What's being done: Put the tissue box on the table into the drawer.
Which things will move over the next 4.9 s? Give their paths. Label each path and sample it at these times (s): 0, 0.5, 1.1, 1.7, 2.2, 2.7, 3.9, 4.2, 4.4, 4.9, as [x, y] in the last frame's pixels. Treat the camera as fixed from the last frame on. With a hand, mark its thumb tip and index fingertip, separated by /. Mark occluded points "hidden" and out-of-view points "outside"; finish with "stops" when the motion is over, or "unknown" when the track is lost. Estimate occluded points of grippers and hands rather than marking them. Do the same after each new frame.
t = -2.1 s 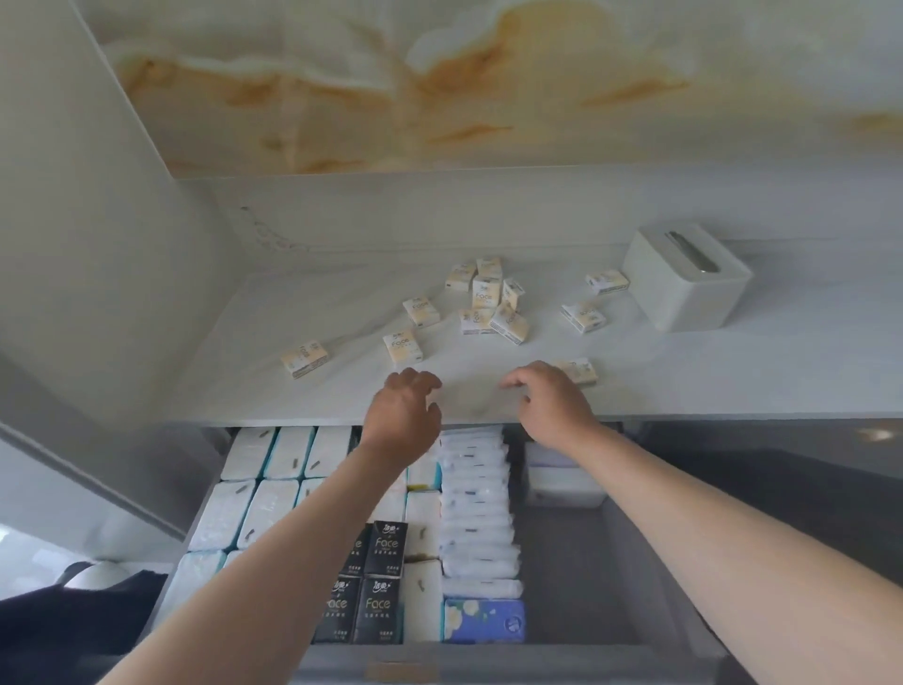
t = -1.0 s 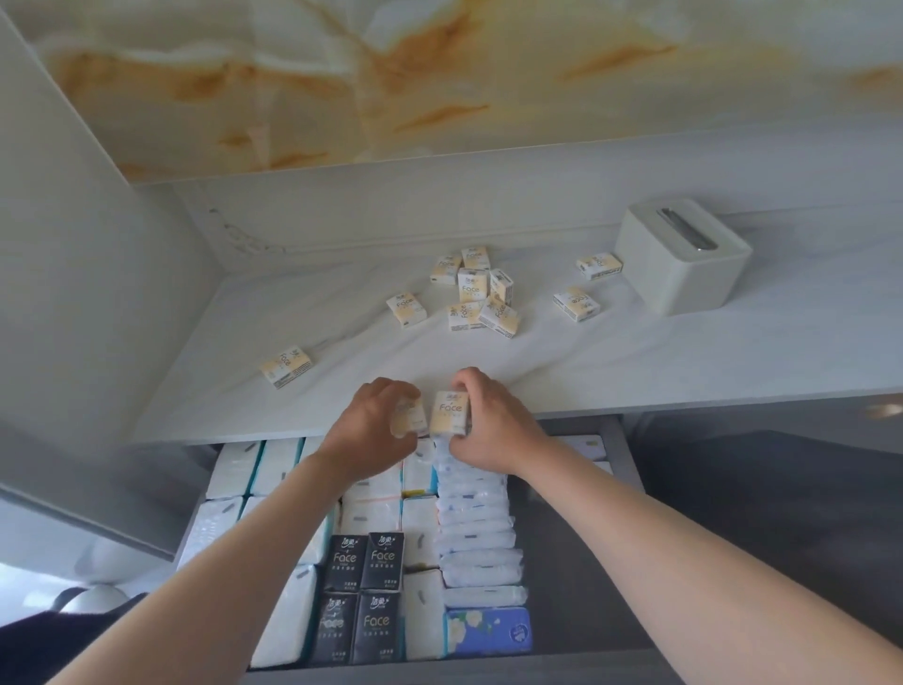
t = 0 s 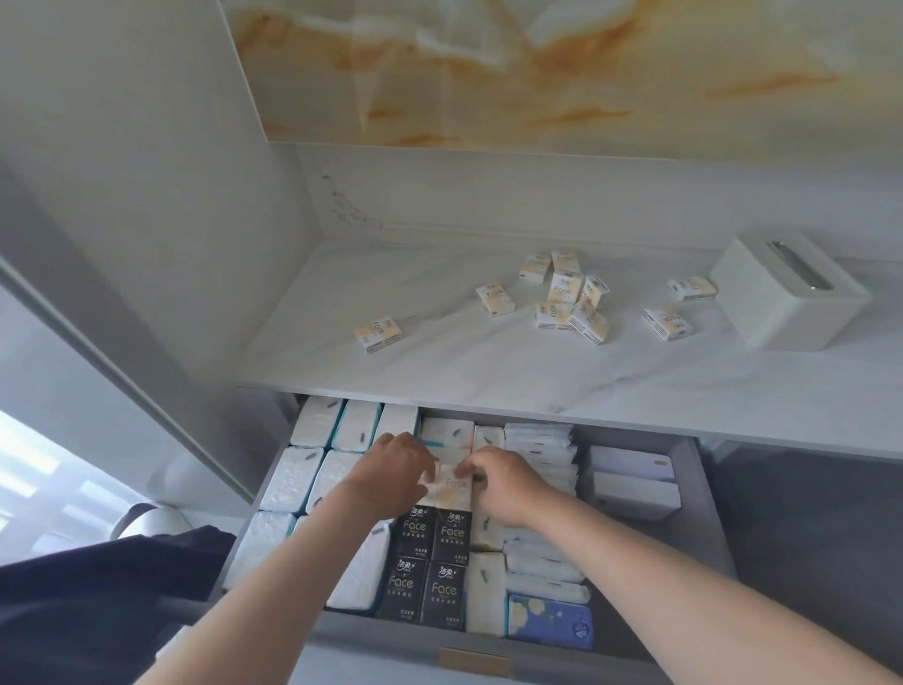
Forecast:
small yellow-white tissue pack: [378, 333] [378, 333] [404, 352] [430, 414] [440, 438] [434, 434] hidden hidden hidden [433, 442]
small yellow-white tissue pack: [495, 298] [495, 298] [481, 304] [485, 367] [472, 454] [464, 438] stops
small yellow-white tissue pack: [553, 315] [553, 315] [553, 315] [553, 315] [553, 315] [553, 315] [553, 315] [564, 314] [551, 323] [517, 350]
small yellow-white tissue pack: [588, 323] [588, 323] [588, 323] [588, 323] [588, 323] [588, 323] [587, 323] [573, 334] [577, 348] [550, 359]
left hand: [430, 485]/[437, 477] [380, 364]/[388, 339] [395, 364]/[406, 346] [433, 431]/[425, 406] [442, 466]/[438, 444] [429, 458]/[440, 449] [536, 330]/[547, 309] [552, 327]/[558, 293] [536, 329]/[551, 305] [507, 345]/[518, 328]
right hand: [490, 487]/[457, 472] [488, 368]/[471, 360] [492, 350]/[478, 315] [500, 380]/[477, 349] [475, 478]/[479, 455] [487, 460]/[465, 441] [606, 355]/[584, 310] [589, 349]/[581, 316] [588, 360]/[586, 335] [553, 369]/[559, 337]

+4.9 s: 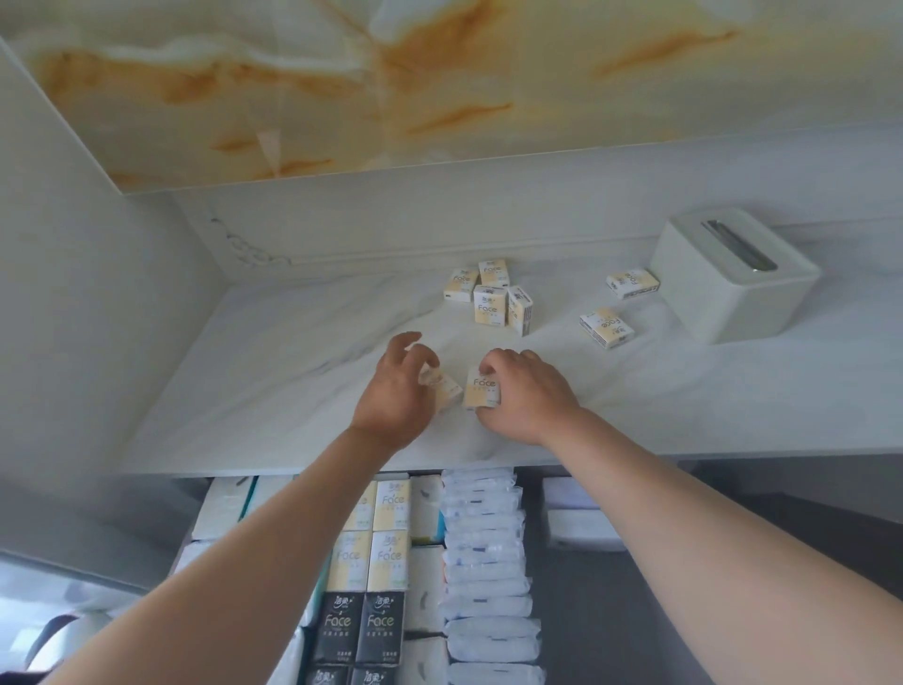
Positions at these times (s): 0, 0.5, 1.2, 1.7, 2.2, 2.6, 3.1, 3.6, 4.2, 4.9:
small yellow-white tissue pack: [440, 387] [378, 469] [330, 670] outside stops
small yellow-white tissue pack: [481, 390] [417, 450] [377, 665] outside stops
small yellow-white tissue pack: [490, 306] [490, 306] [490, 306] [490, 306] [490, 306] [492, 306] [467, 347] [433, 429] [342, 613] [323, 640]
small yellow-white tissue pack: [519, 309] [519, 309] [519, 309] [519, 309] [519, 309] [519, 301] [512, 339] [464, 419] [375, 623] [370, 640]
left hand: [423, 387]/[433, 364] [375, 501]/[381, 433] outside/[350, 627] [342, 636]/[360, 609] [469, 378]/[475, 350] [476, 318]/[486, 268] [471, 336]/[467, 315] [434, 452]/[435, 399] [338, 651]/[362, 559] [366, 546]/[377, 524]
right hand: [478, 406]/[483, 366] [405, 483]/[407, 420] outside/[352, 627] [393, 628]/[365, 608] [528, 367]/[508, 344] [509, 319]/[526, 274] [508, 336]/[508, 312] [467, 444]/[454, 391] [358, 683]/[368, 571] [414, 537]/[390, 520]

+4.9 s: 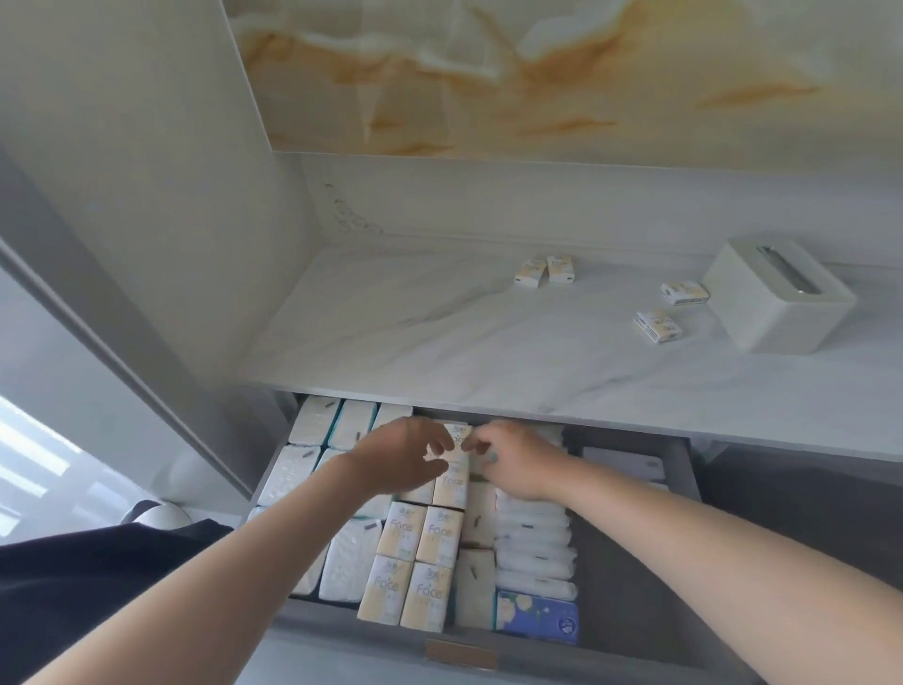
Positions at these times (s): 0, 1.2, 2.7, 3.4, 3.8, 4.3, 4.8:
small yellow-white tissue pack: [531, 273] [544, 270] [422, 425] [415, 480] stops
small yellow-white tissue pack: [560, 268] [569, 265] [475, 341] [475, 341] [482, 345] [429, 409] [417, 429]
small yellow-white tissue pack: [684, 292] [681, 289] [463, 439] [449, 486] stops
small yellow-white tissue pack: [656, 326] [656, 326] [656, 326] [656, 326] [513, 332] [479, 410] [463, 443]
left hand: [447, 460]/[455, 447] [568, 289]/[566, 257] [411, 443]/[423, 422] [433, 402]/[441, 406] [477, 366]/[487, 331] [433, 433]/[431, 404] [427, 449]/[428, 429]
right hand: [485, 461]/[464, 447] [646, 309]/[652, 280] [469, 456]/[467, 425] [474, 394]/[457, 390] [525, 365]/[513, 326] [481, 428]/[478, 386] [472, 453]/[470, 442]

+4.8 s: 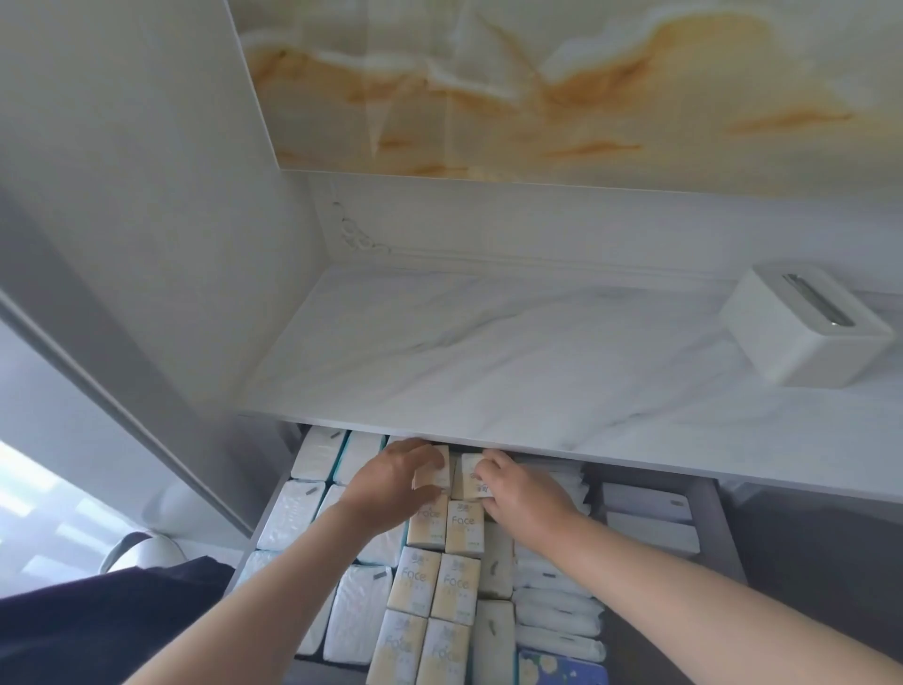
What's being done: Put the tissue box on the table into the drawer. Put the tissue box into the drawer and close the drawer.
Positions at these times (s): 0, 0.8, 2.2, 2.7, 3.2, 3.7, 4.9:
white plastic tissue box: [806, 323] [806, 323] [806, 323] [790, 327] [711, 350] [653, 378] [711, 619]
left hand: [441, 488]/[442, 466] [450, 524]/[456, 458] [747, 368]/[740, 334] [750, 349]/[741, 308] [695, 363]/[690, 343] [671, 349]/[607, 299] [663, 562]/[631, 532]
right hand: [489, 492]/[487, 480] [462, 511]/[461, 461] [809, 365]/[793, 322] [795, 363]/[760, 323] [727, 361]/[732, 336] [673, 381]/[705, 322] [709, 601]/[701, 534]

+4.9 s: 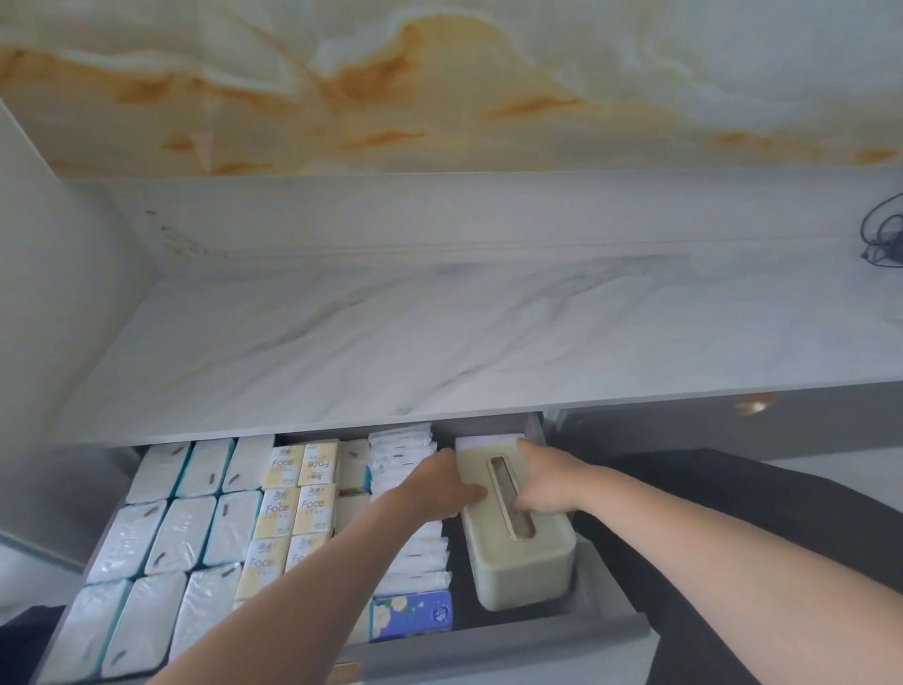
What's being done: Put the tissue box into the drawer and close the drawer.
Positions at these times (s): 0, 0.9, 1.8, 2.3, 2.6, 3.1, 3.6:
white plastic tissue box: [514, 523] [515, 546] [500, 568] [500, 568] [500, 568] [500, 568] hidden
gray drawer: [346, 551] [346, 551] [346, 551] [341, 552] [340, 522] [356, 483] [358, 461]
left hand: [485, 489]/[465, 472] [488, 548]/[485, 475] [454, 560]/[460, 497] outside/[376, 569] [343, 606]/[347, 518] [282, 499]/[273, 519] [277, 430]/[283, 441]
right hand: [517, 510]/[519, 459] [539, 546]/[502, 488] [455, 588]/[444, 526] [443, 684]/[383, 568] [431, 607]/[407, 520] [429, 496]/[447, 495] [415, 444]/[418, 435]

